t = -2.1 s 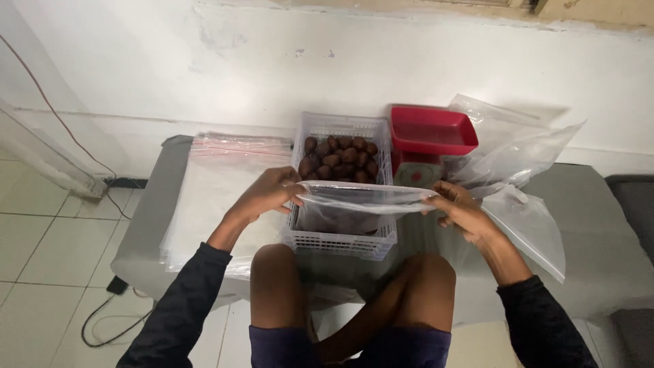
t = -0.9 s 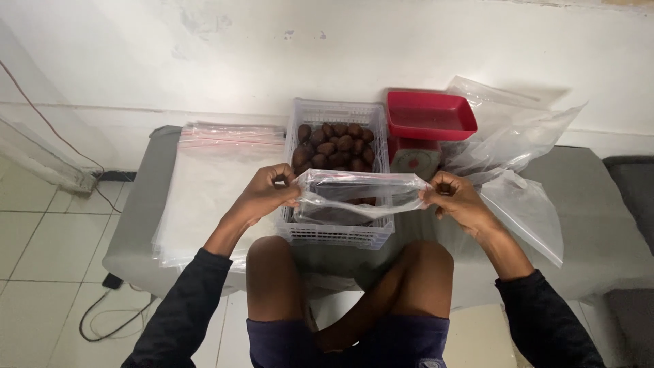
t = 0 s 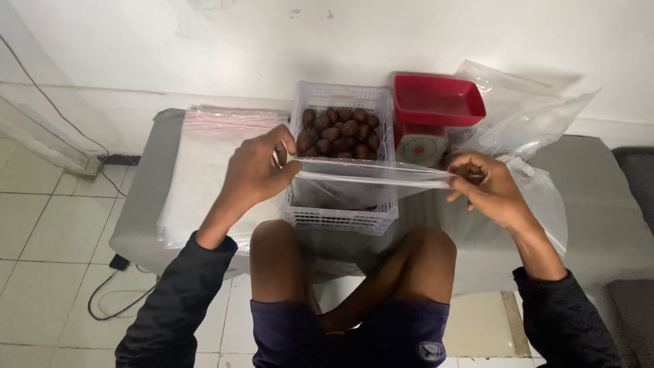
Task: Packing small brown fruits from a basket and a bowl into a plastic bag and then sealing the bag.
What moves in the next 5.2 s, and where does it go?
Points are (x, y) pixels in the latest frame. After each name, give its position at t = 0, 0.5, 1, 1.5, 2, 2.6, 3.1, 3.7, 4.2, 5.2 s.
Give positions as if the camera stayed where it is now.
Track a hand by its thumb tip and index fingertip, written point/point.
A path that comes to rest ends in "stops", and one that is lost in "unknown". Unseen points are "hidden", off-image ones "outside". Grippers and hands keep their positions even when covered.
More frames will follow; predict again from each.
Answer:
clear zip bag of brown fruits: (363, 182) (365, 186) (365, 174) (367, 178) (367, 184) (371, 186) (377, 181) (376, 176) (377, 183) (375, 189)
left hand: (293, 167)/(292, 156) (299, 178)/(301, 168) (298, 151)/(300, 149) (309, 159)/(306, 153) (304, 168)/(302, 159) (294, 169)/(300, 155) (305, 169)/(314, 166) (307, 160)/(314, 132) (296, 185)/(301, 174) (295, 192)/(292, 181)
right hand: (451, 180)/(450, 172) (437, 175)/(435, 180) (439, 160)/(437, 162) (433, 170)/(438, 171) (447, 184)/(453, 178) (464, 183)/(462, 173) (469, 177)/(476, 199) (459, 176)/(461, 184) (466, 176)/(471, 179) (467, 177)/(459, 179)

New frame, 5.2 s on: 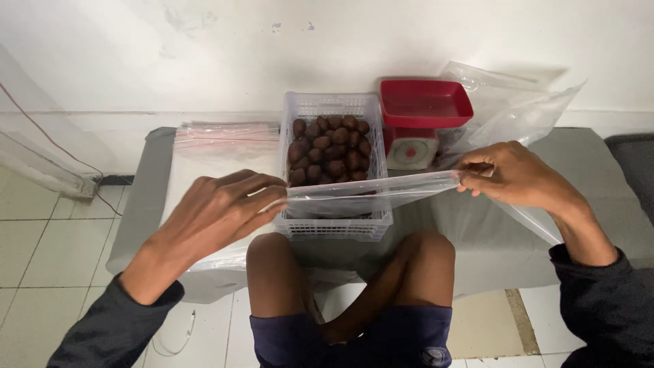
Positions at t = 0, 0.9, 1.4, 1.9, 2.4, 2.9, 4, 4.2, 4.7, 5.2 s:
clear zip bag of brown fruits: (364, 196) (384, 204) (388, 204) (385, 208) (384, 205) stops
left hand: (282, 205)/(278, 195) (321, 202)/(319, 192) (321, 200)/(327, 194) (321, 200)/(325, 196) (318, 193)/(319, 188) (316, 191)/(318, 187) (319, 187)/(322, 185) (317, 186)/(320, 184) stops
right hand: (455, 178)/(448, 180) (344, 200)/(334, 197) (333, 201)/(328, 195) (334, 199)/(328, 197) (332, 194)/(327, 188) (329, 193)/(324, 187) (332, 188)/(327, 183) stops

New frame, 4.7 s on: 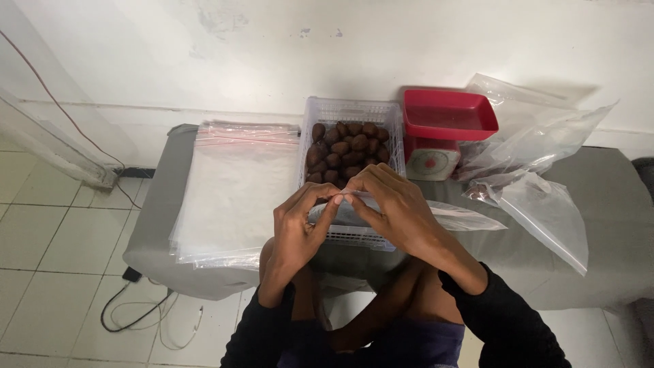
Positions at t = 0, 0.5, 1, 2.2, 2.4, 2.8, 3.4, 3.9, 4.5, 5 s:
clear zip bag of brown fruits: (404, 216) (403, 214) (403, 217) (402, 220) (403, 223) (402, 223) (397, 223) (381, 218) (389, 217) (393, 220)
left hand: (340, 196)/(341, 194) (336, 196)/(339, 193) (340, 201)/(337, 198) (330, 207)/(326, 214) (331, 212)/(324, 218) (326, 218)/(319, 225) (321, 215)/(316, 221) (315, 214)/(306, 221) (320, 206)/(315, 214) (327, 217)/(313, 225)
right hand: (349, 195)/(348, 192) (354, 195)/(352, 193) (351, 198)/(353, 200) (348, 208)/(358, 211) (354, 214)/(362, 216) (356, 221)/(366, 222) (373, 209)/(381, 217) (387, 211)/(398, 213) (356, 217)/(354, 203) (349, 218)/(354, 219)

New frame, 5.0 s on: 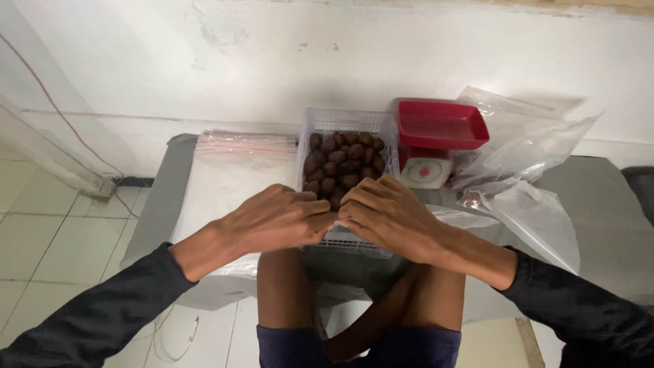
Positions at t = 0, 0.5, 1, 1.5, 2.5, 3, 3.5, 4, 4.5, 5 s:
clear zip bag of brown fruits: (388, 222) (393, 221) (394, 219) (387, 219) (380, 219) stops
left hand: (325, 219)/(311, 228) (330, 218)/(323, 223) (324, 218)/(314, 225) (320, 219)/(309, 226) (317, 222)/(307, 227) (309, 220)/(303, 225) (307, 219)/(300, 225) (299, 211)/(291, 220) (298, 213)/(289, 219) (288, 207)/(282, 218)
right hand: (346, 220)/(351, 222) (350, 220)/(359, 222) (360, 220)/(364, 219) (370, 221)/(372, 221) (398, 217)/(402, 220) (412, 216)/(421, 218) (429, 214)/(438, 216) (449, 209)/(452, 204) (466, 205)/(470, 203) (472, 206)/(474, 204)

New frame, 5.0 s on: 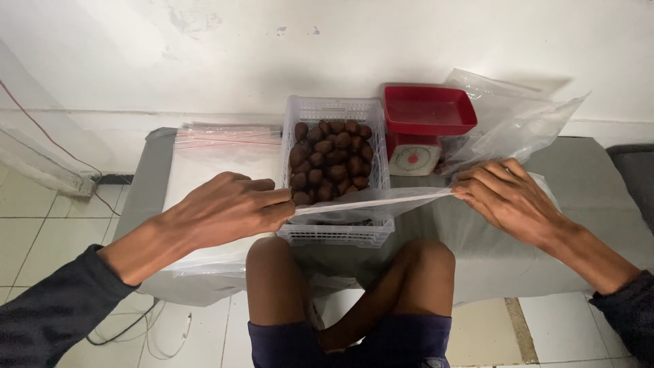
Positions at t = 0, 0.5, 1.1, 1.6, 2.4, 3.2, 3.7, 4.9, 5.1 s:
clear zip bag of brown fruits: (366, 205) (366, 205) (365, 204) (364, 204) (365, 205) (368, 204) (368, 205) (419, 136) (485, 136)
left hand: (270, 202)/(264, 215) (269, 200)/(260, 213) (271, 204)/(264, 210) (266, 199)/(258, 210) (267, 201)/(260, 212) (280, 179)/(270, 189) (295, 199)/(297, 181) (354, 75)/(367, 69) (406, 97)/(444, 74)
right hand: (460, 193)/(462, 190) (463, 191)/(465, 190) (468, 188)/(463, 185) (468, 190)/(479, 188) (474, 191)/(485, 193) (476, 185)/(488, 189) (473, 190)/(475, 188) (570, 78)/(544, 73) outside

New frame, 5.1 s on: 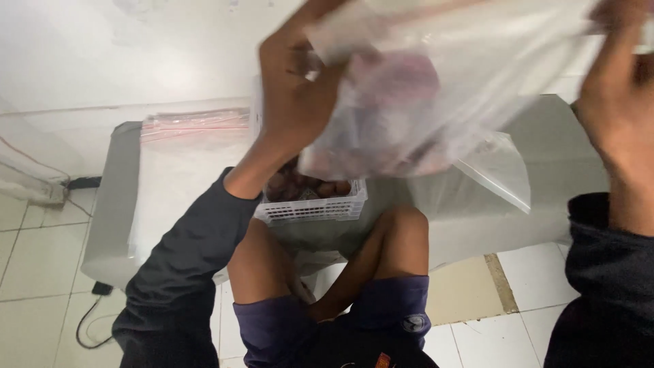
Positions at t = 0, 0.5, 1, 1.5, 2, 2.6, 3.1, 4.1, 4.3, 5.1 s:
clear zip bag of brown fruits: (424, 87) (545, 173) (620, 226) (499, 140) (506, 113) (503, 117) (499, 110) (486, 123) stops
clear zip bag of brown fruits: (488, 169) (497, 161) (514, 126) (497, 95) hidden hidden hidden hidden hidden hidden
left hand: (337, 50)/(365, 20) (455, 173)/(450, 169) (462, 121)/(488, 108) (535, 58)/(490, 81) (472, 70)/(488, 72) (494, 74)/(495, 75) (477, 64)/(485, 68) (414, 76)/(435, 54) (327, 104)/(333, 88) (272, 162)/(277, 154)

